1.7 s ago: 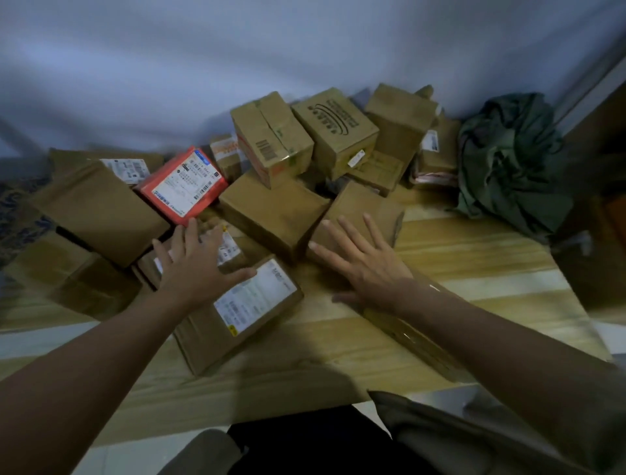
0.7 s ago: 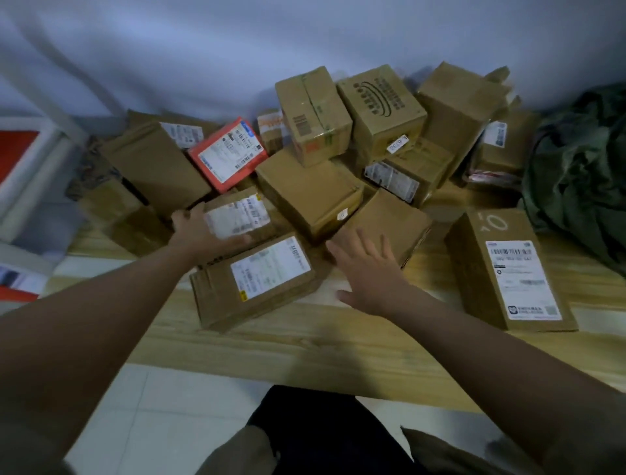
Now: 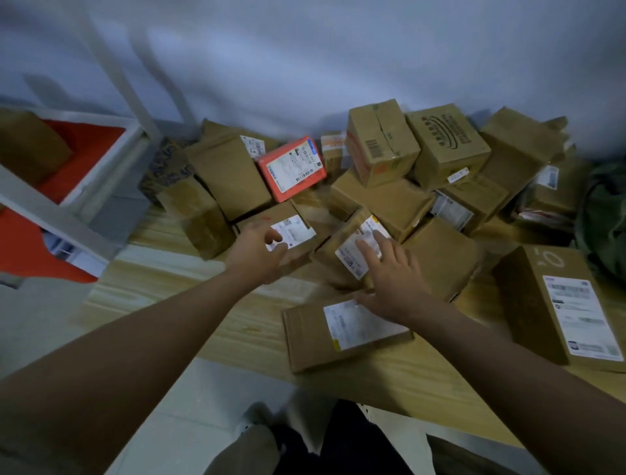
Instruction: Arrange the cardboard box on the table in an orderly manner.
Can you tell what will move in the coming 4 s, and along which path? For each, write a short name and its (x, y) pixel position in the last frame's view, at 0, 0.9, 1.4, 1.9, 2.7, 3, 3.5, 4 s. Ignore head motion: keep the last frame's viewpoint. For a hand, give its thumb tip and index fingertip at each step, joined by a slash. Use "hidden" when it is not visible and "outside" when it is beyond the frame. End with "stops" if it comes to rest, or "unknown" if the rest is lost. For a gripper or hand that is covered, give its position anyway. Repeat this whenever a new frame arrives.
flat square cardboard box with red mark: (282, 235) (268, 234) (262, 233) stops
small glossy taped cardboard box: (196, 215) (196, 209) (167, 244) (137, 290) (127, 291) stops
cardboard box with blue patterned sides: (164, 168) (164, 168) (164, 168) (164, 168) (172, 155) (166, 162) (150, 171) (164, 207)
left hand: (285, 241)/(279, 237) (201, 231)/(167, 174) (159, 199)/(149, 227) (124, 216)/(110, 238) (198, 187)/(166, 163) (160, 151)/(160, 174) (89, 178)/(154, 196) (131, 273)/(140, 243)
right hand: (353, 292)/(361, 235) (225, 237)/(245, 203) (162, 237)/(196, 203) (139, 265)/(166, 268) (191, 196)/(217, 190) (203, 186)/(233, 184) (159, 170)/(161, 191) (160, 194)/(193, 186)

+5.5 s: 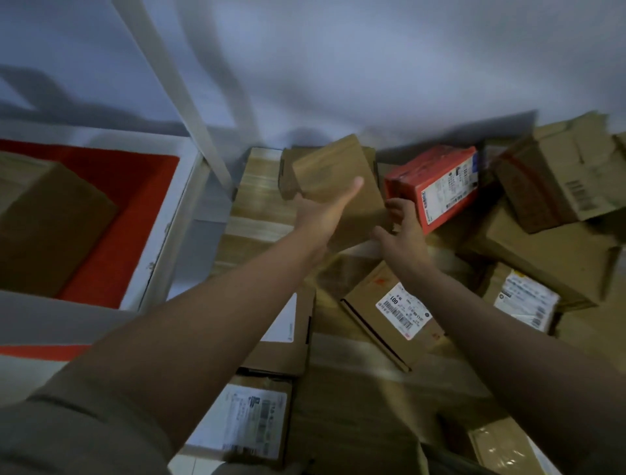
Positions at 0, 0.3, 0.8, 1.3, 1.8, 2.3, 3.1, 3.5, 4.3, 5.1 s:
flat square cardboard box with red mark: (396, 311) (396, 311) (396, 311) (396, 311) (396, 311) (396, 311) (396, 311) (408, 308) (365, 250) (345, 242)
small cardboard box with orange-tab label: (518, 299) (518, 299) (518, 299) (518, 299) (518, 299) (518, 299) (518, 299) (518, 299) (517, 314) (400, 371)
oblong plain cardboard box with white label: (340, 191) (309, 189) (317, 197) (283, 246) (245, 245) stops
flat oblong olive-brown box: (298, 165) (298, 165) (298, 165) (298, 165) (329, 173) (290, 170) stops
red box: (435, 186) (435, 186) (435, 186) (435, 186) (435, 186) (439, 183) (376, 179) (375, 174) stops
left hand: (366, 173)/(317, 189) (316, 183)/(293, 201) (276, 224)/(289, 221) (263, 246)/(259, 216) (288, 212)/(284, 200) (399, 204)/(367, 164) (369, 201)/(364, 199) (390, 335)/(396, 284) (410, 313)/(403, 293) (363, 340)/(352, 315)
right hand: (372, 229)/(384, 201) (365, 218)/(354, 207) (340, 219)/(334, 223) (307, 223)/(335, 205) (341, 192)/(375, 174) (439, 197)/(458, 203) (405, 260)/(426, 237) (418, 324)/(446, 299) (486, 316)/(563, 309) (398, 391)/(416, 336)

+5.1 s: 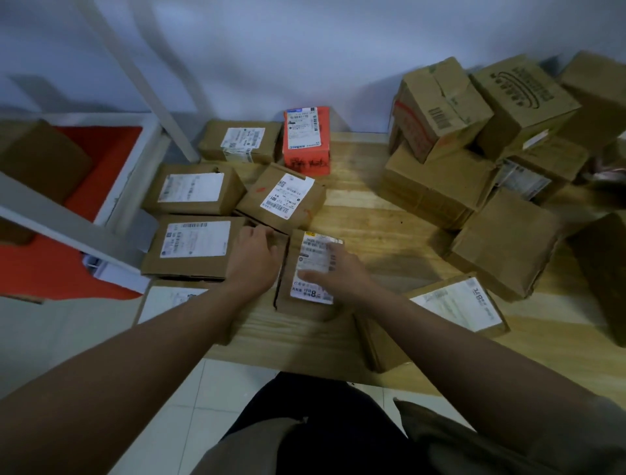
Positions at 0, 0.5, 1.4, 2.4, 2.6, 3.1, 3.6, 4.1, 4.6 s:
long cardboard box with yellow-corner label: (435, 318) (435, 318) (405, 323) (288, 317) stops
small cardboard box with orange-tab label: (311, 272) (306, 277) (286, 245) (301, 250) stops
cardboard box with red stripe and barcode: (440, 108) (440, 108) (440, 108) (440, 108) (440, 108) (427, 96) (397, 117) (378, 220) (392, 276)
left hand: (275, 244)/(270, 229) (322, 321)/(295, 259) (289, 279)/(294, 257) (382, 209)/(360, 207) (438, 132)/(402, 158) (447, 89)/(435, 108) (368, 107)/(398, 127) (320, 178)/(326, 184) (393, 159)/(376, 154)
right hand: (297, 275)/(325, 245) (316, 274)/(339, 249) (401, 311)/(468, 296) (430, 223)/(437, 226) (482, 161)/(486, 161) (464, 110)/(466, 104) (455, 106)/(450, 112) (391, 198)/(392, 188) (481, 174)/(484, 183)

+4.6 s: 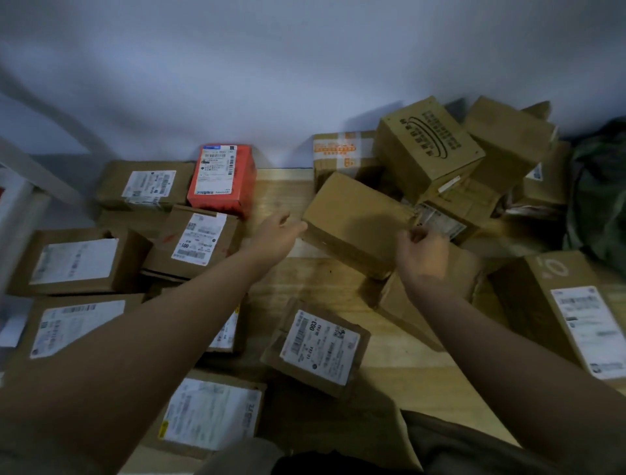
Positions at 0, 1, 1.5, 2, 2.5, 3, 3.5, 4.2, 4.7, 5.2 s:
wide cardboard box with blue-tab label: (357, 223) (314, 230) (295, 241) stops
small cardboard box with orange-printed tape: (345, 157) (345, 157) (345, 157) (348, 163) (322, 173) (283, 185) (277, 181) stops
cardboard box with black arc logo: (428, 147) (428, 147) (428, 147) (428, 147) (428, 147) (428, 147) (441, 149) (380, 166) (338, 175) (381, 179)
left hand: (305, 220)/(292, 209) (249, 222)/(259, 233) (269, 234)/(252, 212) (321, 154)/(307, 151) (294, 151)/(293, 163) (270, 171)/(254, 170) (421, 149)/(399, 154) (375, 134)/(364, 157) (316, 153)/(310, 169) (357, 148)/(346, 164)
right hand: (398, 229)/(403, 235) (368, 221)/(367, 217) (349, 231)/(353, 212) (356, 155)/(393, 140) (358, 147)/(365, 166) (323, 172)/(326, 168) (467, 154)/(473, 173) (388, 222)/(430, 152) (388, 227)/(416, 175) (446, 221)/(481, 193)

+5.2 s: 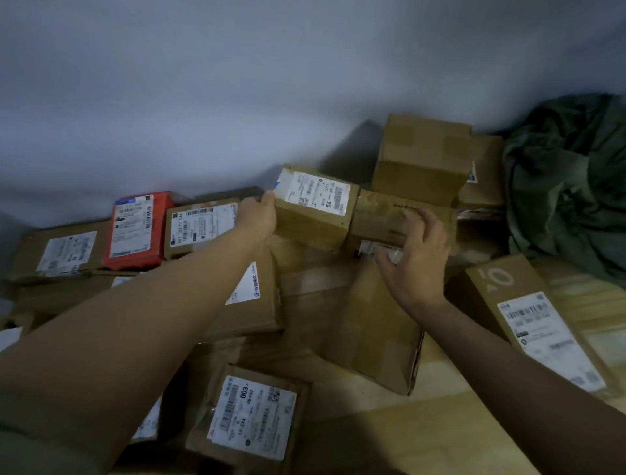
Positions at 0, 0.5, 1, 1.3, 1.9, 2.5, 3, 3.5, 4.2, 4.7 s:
cardboard box with black arc logo: (313, 206) (312, 218) (295, 196) stops
taped cardboard box with dark-bordered label: (396, 227) (397, 229) (391, 219) (374, 217) (403, 311) (374, 259) (311, 264) (315, 270) stops
flat brown mailer box with yellow-tab label: (377, 328) (377, 328) (377, 328) (377, 328) (377, 328) (388, 346) (377, 363) (384, 383) (378, 411) (398, 442)
left hand: (270, 183)/(268, 199) (316, 239)/(338, 209) (332, 229)/(310, 189) (358, 239)/(354, 237) (320, 382)/(331, 389) (384, 373)/(336, 327) (405, 434)/(332, 384) (403, 447)/(364, 425) outside/(349, 449) outside
right hand: (377, 246)/(407, 211) (394, 255)/(416, 196) (393, 255)/(416, 190) (395, 239)/(403, 219) (419, 345)/(418, 330) (404, 266)/(399, 275) (365, 273)/(366, 276) (406, 387)/(418, 369) outside/(433, 441) (463, 452)/(460, 457)

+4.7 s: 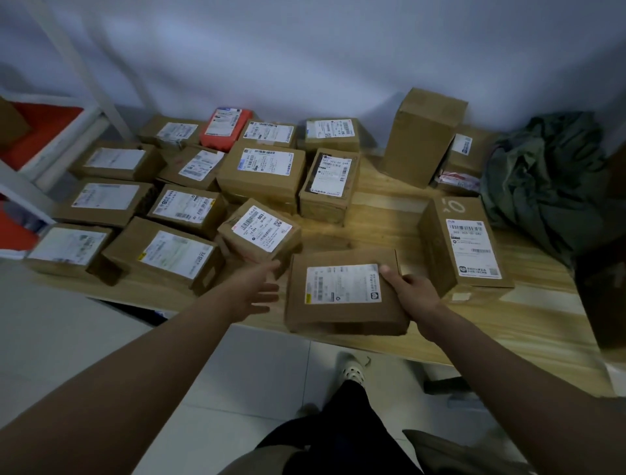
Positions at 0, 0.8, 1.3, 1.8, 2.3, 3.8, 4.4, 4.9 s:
long cardboard box with white number marking: (465, 250) (465, 250) (456, 243) (379, 241) (281, 282) (289, 294) stops
flat brown mailer box with yellow-tab label: (346, 291) (311, 253) (314, 248) stops
tall large taped cardboard box: (423, 136) (423, 136) (423, 136) (423, 136) (423, 136) (408, 178) (396, 173) (390, 205)
left hand: (285, 264)/(276, 277) (275, 229)/(268, 229) (341, 249)/(340, 252) (295, 219)/(294, 232) (234, 264)/(237, 267) (402, 172)/(394, 176) (391, 142)/(403, 169) (416, 161)/(393, 137)
right hand: (381, 265)/(381, 284) (346, 239)/(341, 250) (433, 270)/(502, 246) (401, 293)/(439, 238) (311, 320)/(312, 259) (446, 158)/(451, 159) (435, 154)/(433, 151) (440, 156)/(437, 155)

